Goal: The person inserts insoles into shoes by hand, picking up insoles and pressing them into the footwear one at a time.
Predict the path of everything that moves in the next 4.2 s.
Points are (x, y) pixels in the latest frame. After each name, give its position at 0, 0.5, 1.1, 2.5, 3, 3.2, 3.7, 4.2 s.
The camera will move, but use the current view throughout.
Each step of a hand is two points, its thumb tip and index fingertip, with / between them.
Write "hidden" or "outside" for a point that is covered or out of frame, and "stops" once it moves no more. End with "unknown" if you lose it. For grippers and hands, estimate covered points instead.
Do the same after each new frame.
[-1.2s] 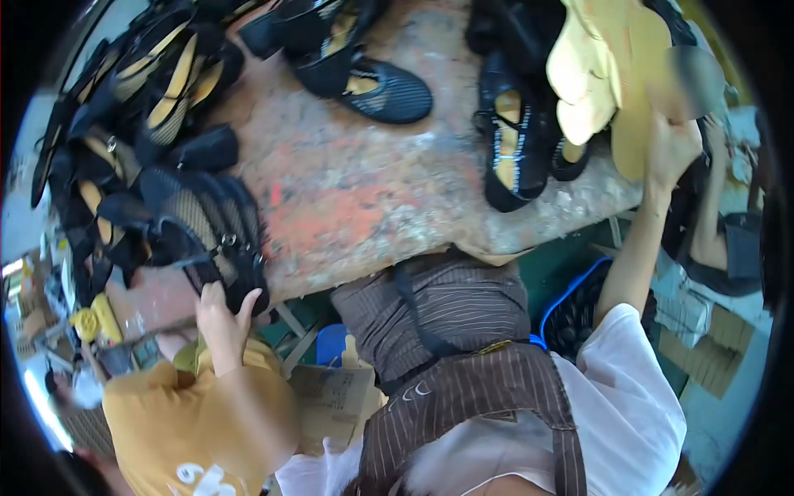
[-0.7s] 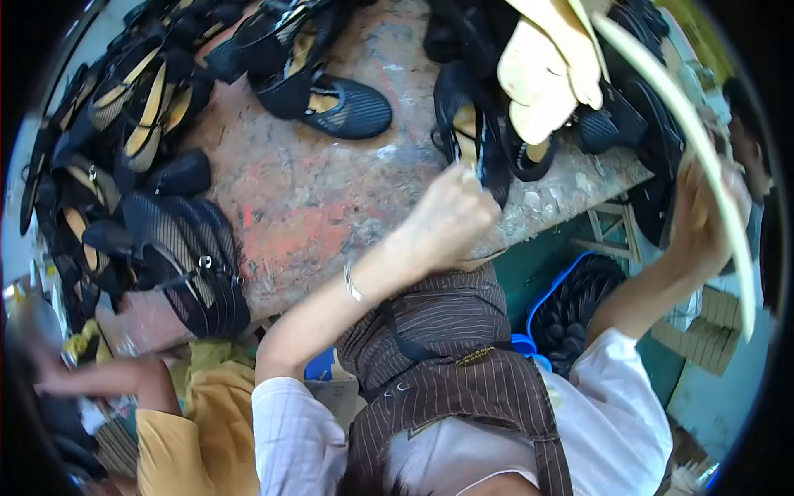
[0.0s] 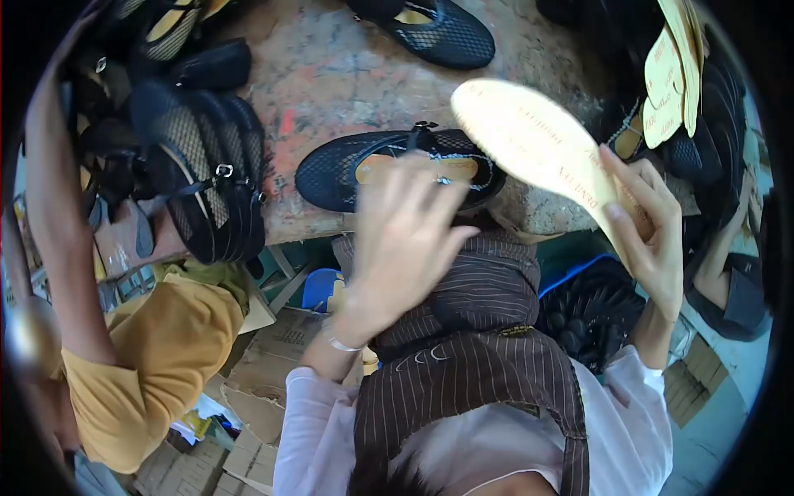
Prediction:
pale yellow insole: (543, 146) (420, 164) (382, 165) (432, 161) (434, 163) (434, 162) (430, 164) (408, 172)
left hand: (464, 235)/(457, 185) (367, 204)/(330, 127) (371, 205)/(313, 123) (398, 220)/(410, 158) (393, 225)/(426, 170) (399, 220)/(404, 176) (396, 214)/(408, 150) (514, 166)/(476, 171)
right hand: (605, 209)/(605, 150) (474, 204)/(462, 172) (425, 184)/(422, 172) (489, 209)/(477, 171) (478, 183)/(495, 143) (481, 177)/(479, 128) (469, 162)/(465, 135) (668, 62)/(688, 58)

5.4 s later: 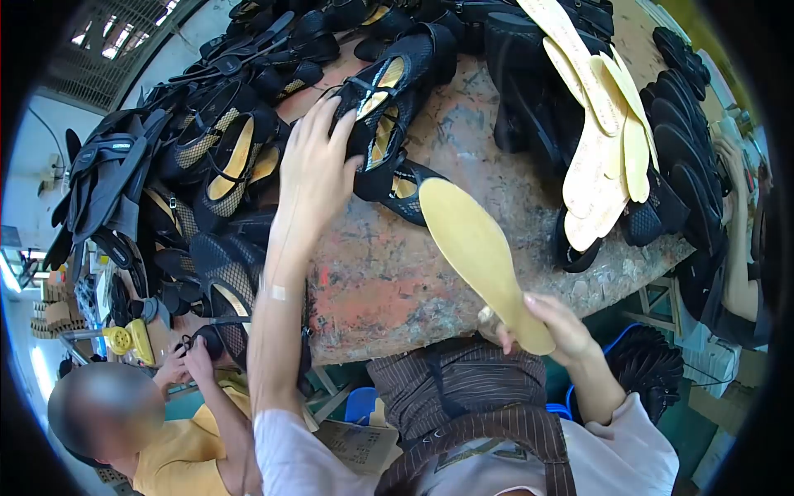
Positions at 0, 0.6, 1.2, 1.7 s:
pale yellow insole: (484, 260) (491, 239) (498, 258) (539, 223)
black mesh strap shoe: (376, 92) (313, 179) (314, 192) (316, 204)
black mesh strap shoe: (431, 52) (431, 52) (416, 15) (411, 298)
left hand: (353, 154)/(351, 113) (316, 202)/(298, 199) outside (466, 327)/(455, 313)
right hand: (524, 291)/(490, 304) (524, 269)/(492, 272) (531, 293)/(499, 293) (578, 291)/(541, 277)

